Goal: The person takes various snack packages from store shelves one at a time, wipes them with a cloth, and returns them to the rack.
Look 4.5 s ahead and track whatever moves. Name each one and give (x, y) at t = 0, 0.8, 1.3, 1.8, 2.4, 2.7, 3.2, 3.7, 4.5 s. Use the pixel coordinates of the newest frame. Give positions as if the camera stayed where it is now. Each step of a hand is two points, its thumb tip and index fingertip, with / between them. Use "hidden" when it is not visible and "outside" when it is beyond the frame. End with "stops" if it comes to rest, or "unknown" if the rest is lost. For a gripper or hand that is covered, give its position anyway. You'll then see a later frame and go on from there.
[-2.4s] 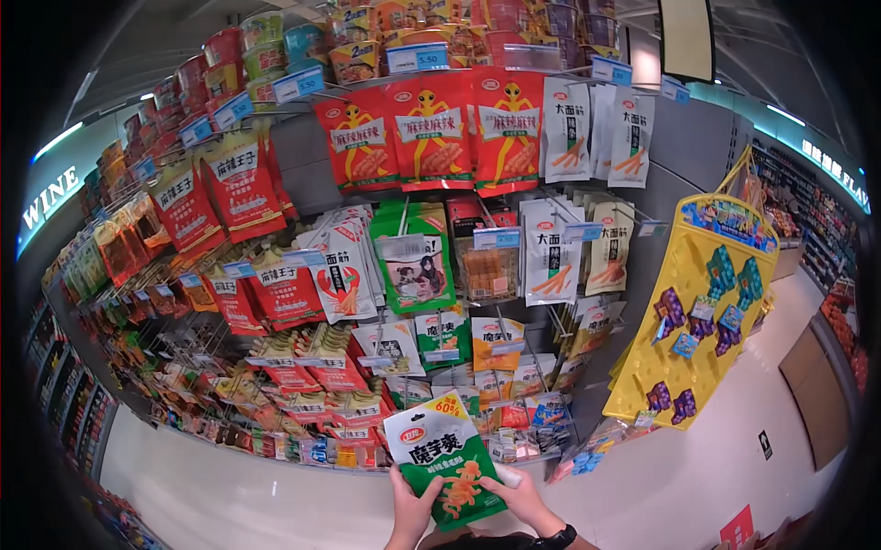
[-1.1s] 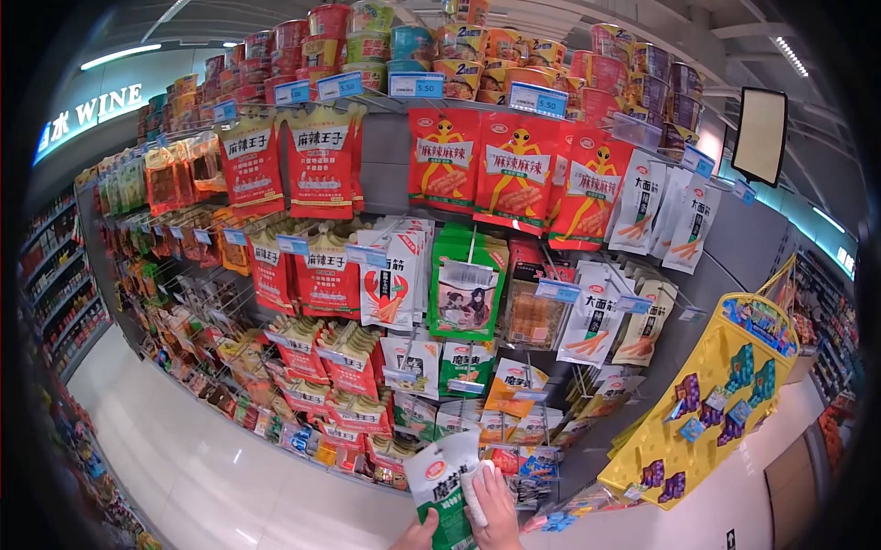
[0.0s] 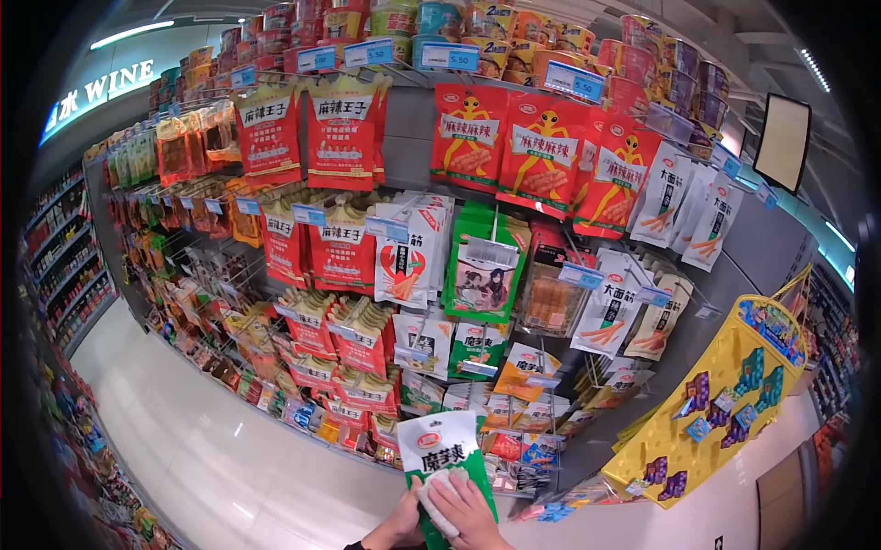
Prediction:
green and white snack pouch: (443, 470) (444, 470) (448, 441) (484, 473) (497, 482) (495, 475) (504, 443) (504, 416) (494, 407)
white wiping cloth: (439, 503) (508, 495) (481, 498) (550, 489) (542, 502) (539, 490) (544, 452) (536, 422) hidden
left hand: (417, 477)/(445, 477) (417, 468)/(427, 458) (453, 473)/(474, 469) (474, 479)/(492, 480) (483, 478)/(488, 488) (485, 458)/(486, 461) (486, 406)/(483, 400) (489, 383)/(462, 357) (469, 366)/(471, 374)
right hand: (437, 525)/(431, 494) (486, 501)/(480, 483) (477, 513)/(476, 487) (546, 493)/(557, 472) (529, 497)/(527, 483) (511, 496)/(514, 477) (520, 460)/(521, 446) (517, 429)/(519, 419) (508, 409)/(508, 402)

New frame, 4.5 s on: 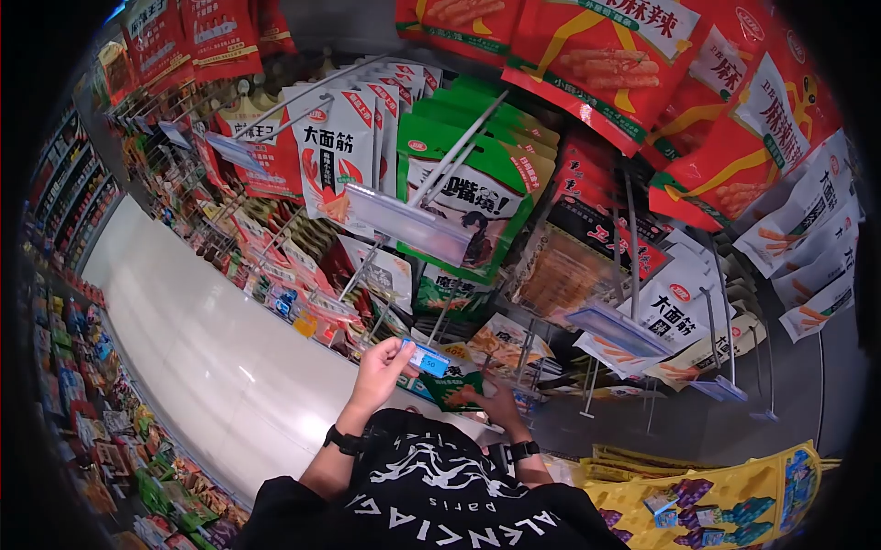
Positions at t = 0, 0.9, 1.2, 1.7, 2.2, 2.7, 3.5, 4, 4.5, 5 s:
green and white snack pouch: (452, 381) (451, 374) (453, 377) (449, 363) (449, 304) stops
orange and white snack pouch: (507, 345) (507, 345) (507, 345) (507, 345) (507, 345) (507, 354) (478, 426) (398, 478) (326, 468) (358, 501)
white wiping cloth: hidden hidden hidden hidden (491, 391) (503, 392) (481, 462) (441, 494) (335, 526) (343, 537)
left hand: (411, 345)/(413, 355) (410, 347)/(421, 351) (413, 355)/(424, 343) (442, 374)/(445, 362) (467, 378)/(463, 330) (486, 364)/(477, 336) (453, 415)/(456, 417) (385, 479)/(395, 478) (296, 485)/(330, 476) (322, 510)/(355, 498)
right hand: (465, 395)/(471, 381) (461, 385)/(464, 370) (461, 385)/(465, 370) (454, 385)/(462, 366) (496, 384)/(505, 369) (510, 385)/(531, 364) (480, 450)/(488, 432) (455, 487)/(454, 477) (339, 538)/(325, 522) (336, 540)/(335, 526)

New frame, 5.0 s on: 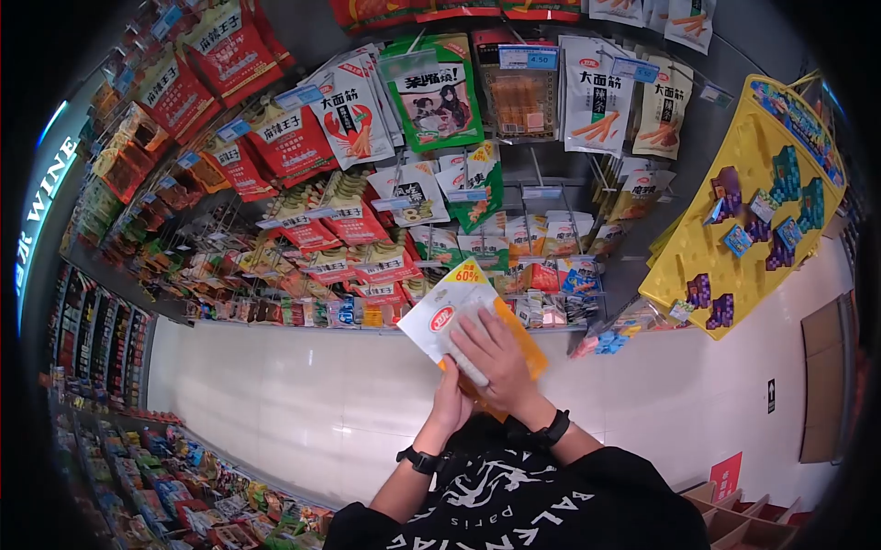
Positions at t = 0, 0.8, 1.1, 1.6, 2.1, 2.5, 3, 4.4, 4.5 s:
orange and white snack pouch: (471, 334) (429, 292) (450, 239) (417, 203) (431, 208) (459, 232) stops
white wiping cloth: (468, 351) (502, 304) (523, 269) (479, 247) (464, 247) (463, 244) (480, 230) (518, 245) (518, 246)
left hand: (442, 354)/(468, 339) (390, 314)/(412, 296) (424, 280)/(407, 269) (414, 249)/(442, 230) (420, 251)/(439, 243) (472, 286)/(466, 269) (479, 294)/(476, 292) (457, 285)/(455, 281) (456, 282)/(441, 269)
right hand: (464, 366)/(456, 334) (486, 311)/(481, 295) (499, 281)/(496, 264) (485, 268)/(465, 241) (471, 269)/(449, 242) (464, 260)/(447, 226) (488, 249)/(472, 215) (494, 253)/(489, 247) (494, 252)/(492, 244)

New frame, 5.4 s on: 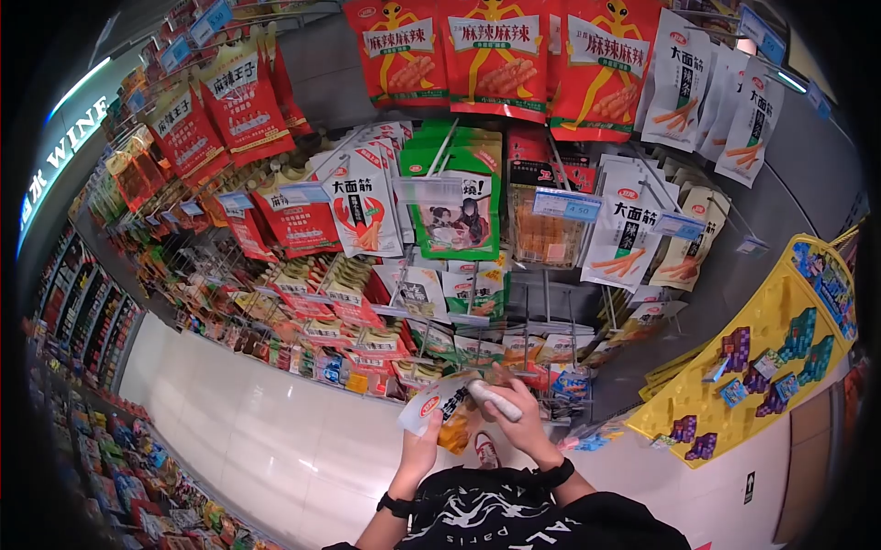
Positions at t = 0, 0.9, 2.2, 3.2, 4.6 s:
orange and white snack pouch: (443, 411) (522, 390) (547, 323) (535, 298) (537, 298)
white wiping cloth: (496, 399) (547, 396) (578, 336) (559, 308) (627, 336)
left hand: (438, 411)/(434, 398) (505, 387)/(500, 372) (531, 321)/(531, 321) (525, 333)/(524, 324) (522, 380)/(523, 355)
right hand: (486, 408)/(484, 389) (543, 391)/(543, 385) (563, 339)/(561, 328) (565, 303)/(566, 302) (636, 319)/(640, 326)

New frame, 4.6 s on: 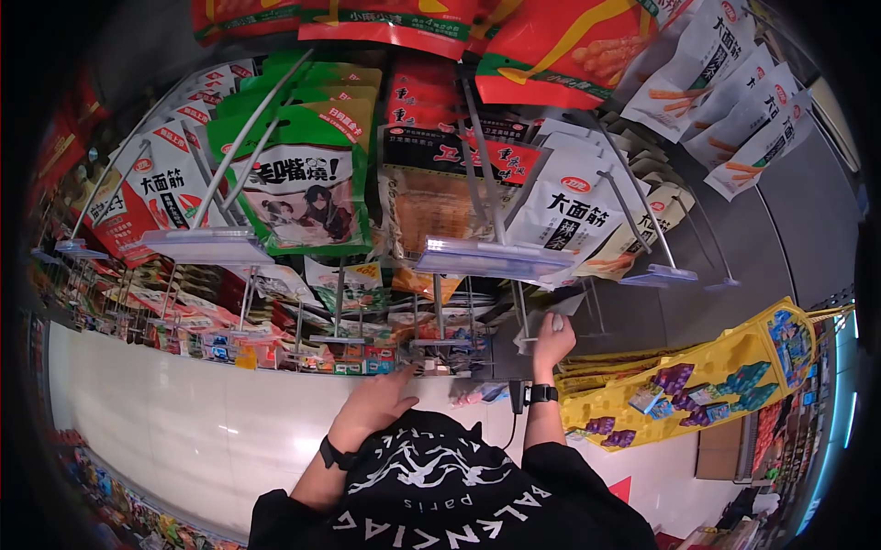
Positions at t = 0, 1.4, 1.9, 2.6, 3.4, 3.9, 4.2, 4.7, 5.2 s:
gold and white snack pouch: (553, 305) (447, 524) outside outside outside outside outside outside outside
white wiping cloth: (540, 330) (500, 516) outside outside outside outside outside outside (503, 536)
left hand: (415, 402)/(414, 367) (416, 491)/(421, 479) (400, 525)/(412, 511) outside/(449, 540) outside/(395, 536) outside/(437, 528) outside/(440, 542) (413, 527)/(441, 508) (465, 521)/(482, 507)
right hand: (552, 312)/(555, 318) (506, 512)/(514, 502) outside outside outside outside outside outside (501, 545)/(499, 533)

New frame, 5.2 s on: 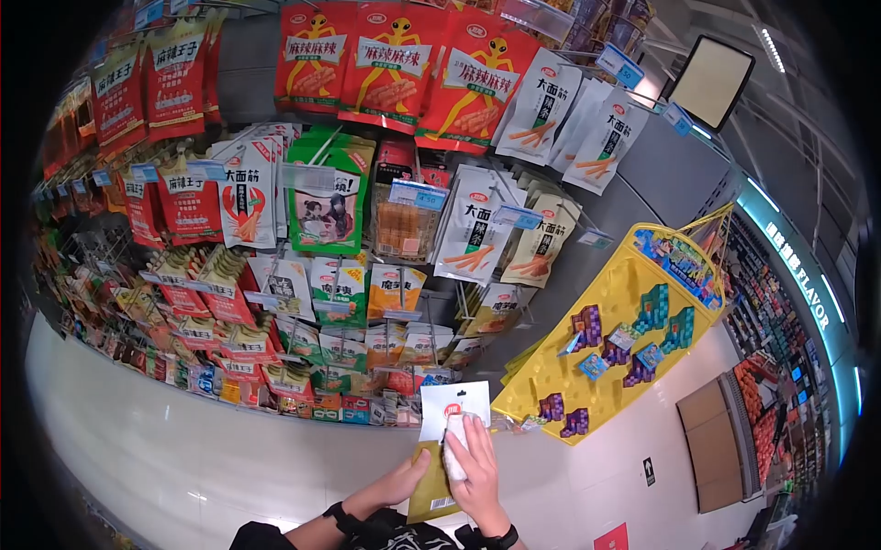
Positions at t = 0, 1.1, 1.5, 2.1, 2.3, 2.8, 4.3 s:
gold and white snack pouch: (447, 448) (416, 431) (371, 446) (355, 415) (360, 389) (422, 353) (495, 352)
white wiping cloth: (456, 444) (461, 446) (443, 488) (402, 469) (398, 455) (451, 417) hidden
left hand: (423, 449)/(441, 452) (386, 434)/(409, 435) (328, 444)/(358, 446) (387, 467)/(376, 429) (374, 426)/(377, 421) (418, 380)/(419, 386) (523, 348)/(525, 328)
right hand: (457, 462)/(450, 434) (459, 463)/(459, 432) (433, 484)/(431, 468) (399, 470)/(407, 451) (391, 460)/(396, 444) (462, 403)/(454, 394) (480, 380)/(471, 372)

